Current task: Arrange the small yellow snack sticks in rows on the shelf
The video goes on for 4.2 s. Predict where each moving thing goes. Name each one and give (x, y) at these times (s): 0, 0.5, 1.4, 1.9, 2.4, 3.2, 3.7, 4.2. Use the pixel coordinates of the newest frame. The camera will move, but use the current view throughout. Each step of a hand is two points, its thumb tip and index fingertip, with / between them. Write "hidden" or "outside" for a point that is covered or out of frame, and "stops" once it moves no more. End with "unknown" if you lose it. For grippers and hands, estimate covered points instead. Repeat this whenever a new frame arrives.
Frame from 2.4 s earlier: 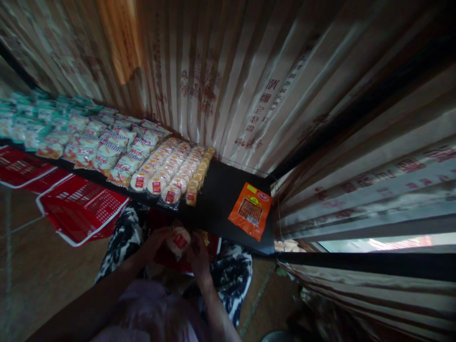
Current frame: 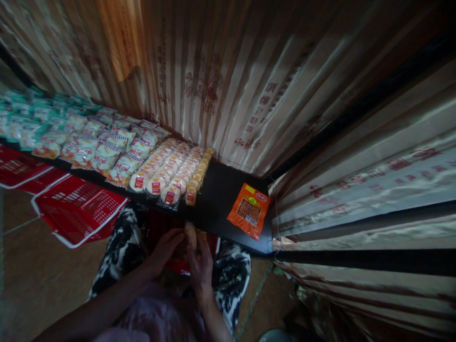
round rice cracker packet with red label: (190, 236) (186, 235) (177, 238) (173, 235) (167, 232) (169, 229) (162, 220) (152, 208)
left hand: (185, 236)/(186, 234) (187, 241)/(190, 233) (173, 234)/(179, 233) (171, 235)/(177, 236) (164, 234)/(170, 226) (165, 232)/(166, 222) (155, 227)/(154, 217) (146, 214)/(145, 204)
right hand: (191, 246)/(192, 236) (183, 251)/(188, 237) (185, 248)/(188, 235) (179, 248)/(182, 235) (166, 246)/(170, 233) (167, 241)/(166, 230) (166, 229)/(163, 224) (162, 215)/(162, 209)

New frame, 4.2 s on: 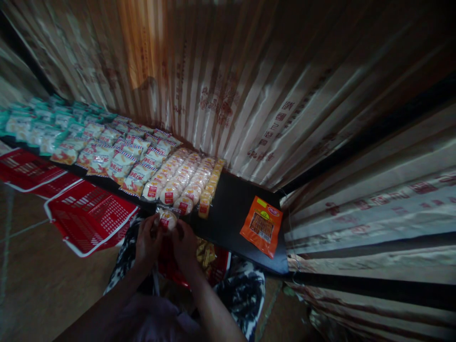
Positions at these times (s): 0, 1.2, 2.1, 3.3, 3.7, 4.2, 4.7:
round rice cracker packet with red label: (167, 220) (168, 201) (167, 201) (170, 197) (170, 198) (166, 198) (161, 195)
left hand: (161, 226)/(159, 216) (167, 208)/(162, 198) (164, 206)/(162, 196) (171, 207)/(165, 194) (171, 209)/(167, 196) (165, 205)/(161, 191) (162, 202)/(158, 187)
right hand: (176, 228)/(175, 221) (172, 221)/(169, 212) (185, 221)/(181, 209) (185, 224)/(180, 211) (186, 224)/(181, 210) (179, 215)/(175, 202) (175, 205)/(172, 192)

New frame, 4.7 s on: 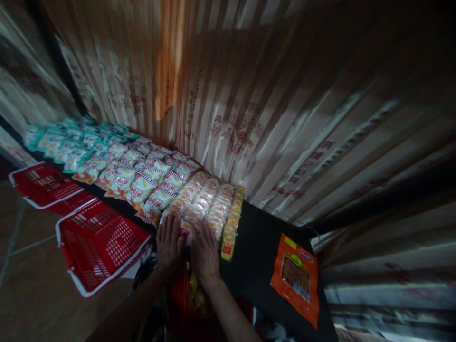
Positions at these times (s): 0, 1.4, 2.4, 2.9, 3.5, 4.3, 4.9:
left hand: (179, 237)/(177, 220) (149, 188)/(139, 179) (151, 189)/(145, 177) (157, 198)/(152, 185) (122, 178)/(116, 174) (141, 186)/(136, 175) (182, 238)/(184, 221)
right hand: (194, 242)/(191, 226) (158, 179)/(162, 170) (161, 176)/(164, 169) (174, 186)/(176, 178) (155, 197)/(154, 185) (159, 197)/(159, 186) (198, 238)/(198, 223)

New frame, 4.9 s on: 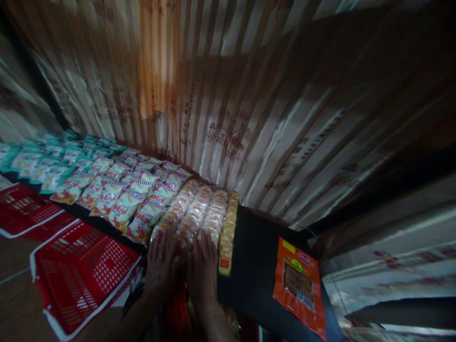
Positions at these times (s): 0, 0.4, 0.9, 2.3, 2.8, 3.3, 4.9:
left hand: (175, 256)/(176, 237) (181, 250)/(182, 232) (185, 255)/(189, 238) (189, 260)/(193, 243) (190, 260)/(194, 242) (216, 270)/(220, 252) (226, 258)/(226, 241)
right hand: (192, 254)/(191, 237) (191, 255)/(190, 240) (196, 261)/(198, 243) (196, 262)/(199, 245) (196, 264)/(198, 246) (237, 260)/(241, 245) (245, 238)/(240, 227)

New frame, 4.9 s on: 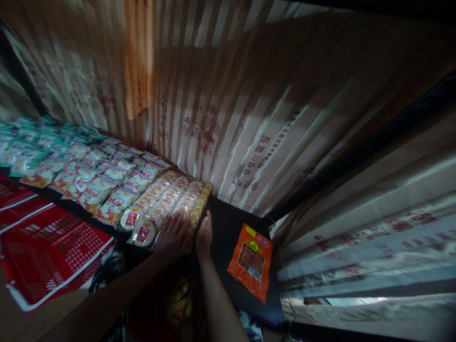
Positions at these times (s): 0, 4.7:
right hand: (208, 219)/(207, 212) (171, 321)/(171, 304)

